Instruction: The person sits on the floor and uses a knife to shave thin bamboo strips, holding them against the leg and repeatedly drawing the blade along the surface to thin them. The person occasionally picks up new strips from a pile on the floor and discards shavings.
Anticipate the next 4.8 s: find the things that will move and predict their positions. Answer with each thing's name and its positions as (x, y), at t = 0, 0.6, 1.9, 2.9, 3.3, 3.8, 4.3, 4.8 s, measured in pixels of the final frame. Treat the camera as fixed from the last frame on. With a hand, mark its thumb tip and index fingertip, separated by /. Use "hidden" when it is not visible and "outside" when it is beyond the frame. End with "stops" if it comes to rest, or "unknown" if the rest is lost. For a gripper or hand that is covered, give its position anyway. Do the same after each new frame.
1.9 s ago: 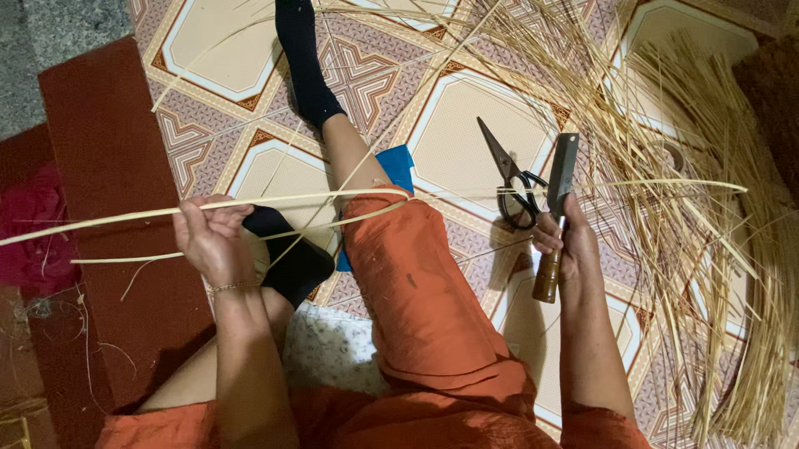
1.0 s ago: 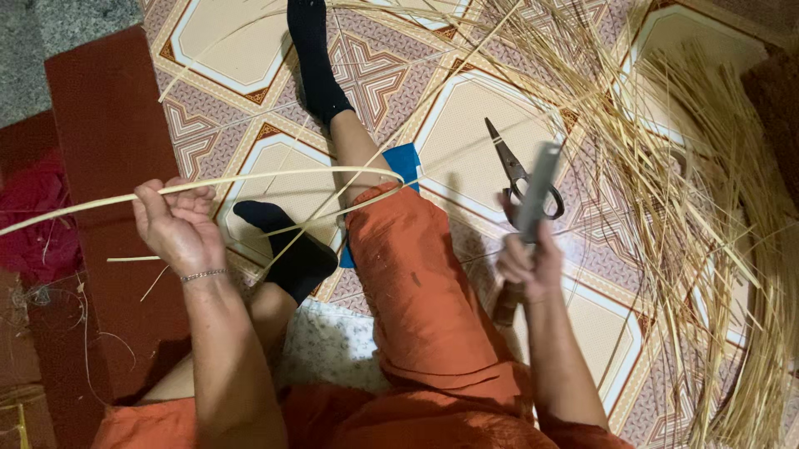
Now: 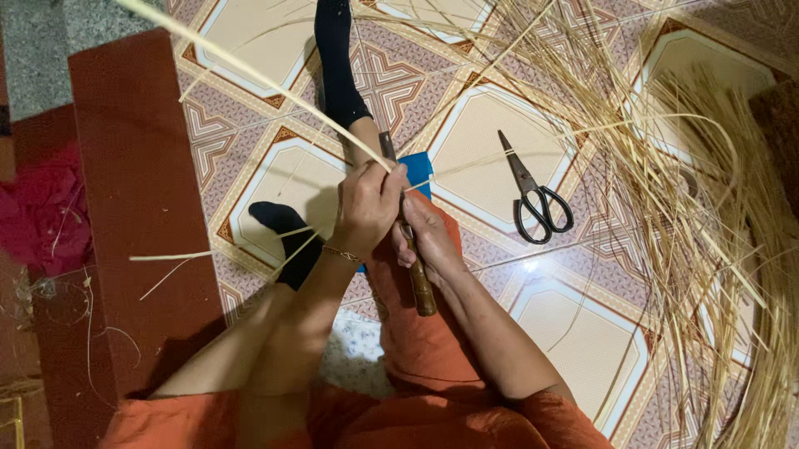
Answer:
knife with wooden handle: (407, 227) (436, 212) (405, 211) (433, 224) (439, 231) (447, 229) (441, 229) (451, 218)
long split bamboo strip: (368, 152) (326, 184) (287, 177) (401, 197) (411, 203) (420, 205) (416, 197) (330, 208)
left hand: (402, 169)/(399, 171) (348, 174)/(363, 179) (263, 167)/(287, 169) (400, 199)/(400, 200) (409, 207)/(408, 211) (415, 199)/(405, 194) (421, 173)/(415, 183) (308, 196)/(323, 204)
right hand: (408, 195)/(390, 203) (441, 186)/(423, 192) (409, 178)/(391, 196) (441, 196)/(410, 203) (447, 204)/(416, 212) (452, 203)/(430, 210) (442, 202)/(424, 204) (456, 192)/(442, 197)

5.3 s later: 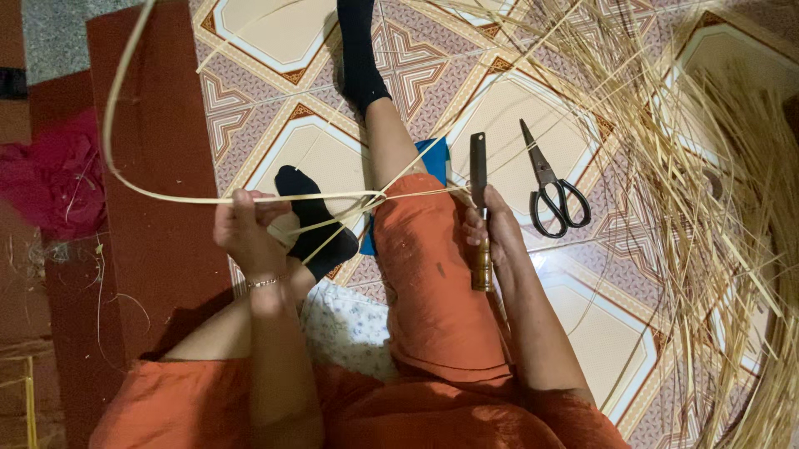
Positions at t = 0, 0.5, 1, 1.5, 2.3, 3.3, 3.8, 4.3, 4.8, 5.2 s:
knife with wooden handle: (481, 212) (447, 213) (391, 217) (389, 224) (389, 214) (386, 218) (393, 221) (392, 219) (389, 219) (385, 215)
long split bamboo strip: (268, 200) (271, 178) (310, 129) (383, 146) (271, 193) (356, 194) (362, 196) (364, 197) (366, 198) (377, 183)
left hand: (239, 190)/(258, 198) (264, 168)/(285, 170) (324, 165)/(313, 146) (383, 169)/(372, 172) (281, 184)/(285, 188) (344, 197)/(346, 200) (354, 194)/(349, 199) (359, 197)/(352, 201) (362, 199)/(357, 202) (361, 179)/(347, 164)
right hand: (487, 185)/(471, 194) (461, 183)/(426, 188) (393, 192)/(379, 205) (388, 198)/(374, 203) (391, 188)/(371, 190) (390, 191)/(369, 207) (400, 193)/(367, 202) (397, 193)/(369, 208) (394, 194)/(377, 213) (388, 193)/(373, 205)

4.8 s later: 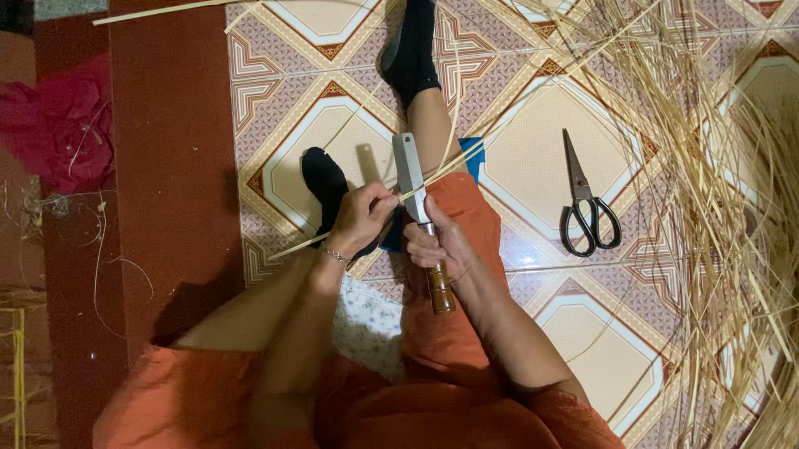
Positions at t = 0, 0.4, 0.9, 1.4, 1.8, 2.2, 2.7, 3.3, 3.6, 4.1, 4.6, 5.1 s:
knife with wooden handle: (424, 223) (421, 219) (459, 225) (537, 168) (562, 227) (607, 240) (638, 217) outside (637, 274) (584, 296) (571, 303) (571, 303)
long split bamboo strip: (402, 197) (419, 184) (464, 127) (436, 159) (473, 202) (504, 246) (508, 256) (474, 259) (497, 247) (523, 234) (445, 223) (436, 224)
left hand: (396, 197)/(390, 199) (404, 179)/(392, 161) (476, 132)/(476, 115) (434, 141)/(444, 143) (488, 202)/(487, 186) (535, 234)/(545, 217) (542, 244)/(549, 232) (494, 247)/(501, 236) (533, 218)/(544, 210) (538, 231)/(549, 229) (481, 225)/(489, 220) (371, 156)/(371, 158)
right hand: (433, 197)/(413, 215) (428, 196)/(411, 207) (455, 169)/(429, 173) (515, 170)/(535, 132) (531, 220)/(566, 194) (572, 236)/(603, 224) (598, 217)/(620, 213) (775, 216)/(773, 223) (622, 277)/(631, 279) (554, 291)/(571, 275) (740, 323)/(729, 324) outside

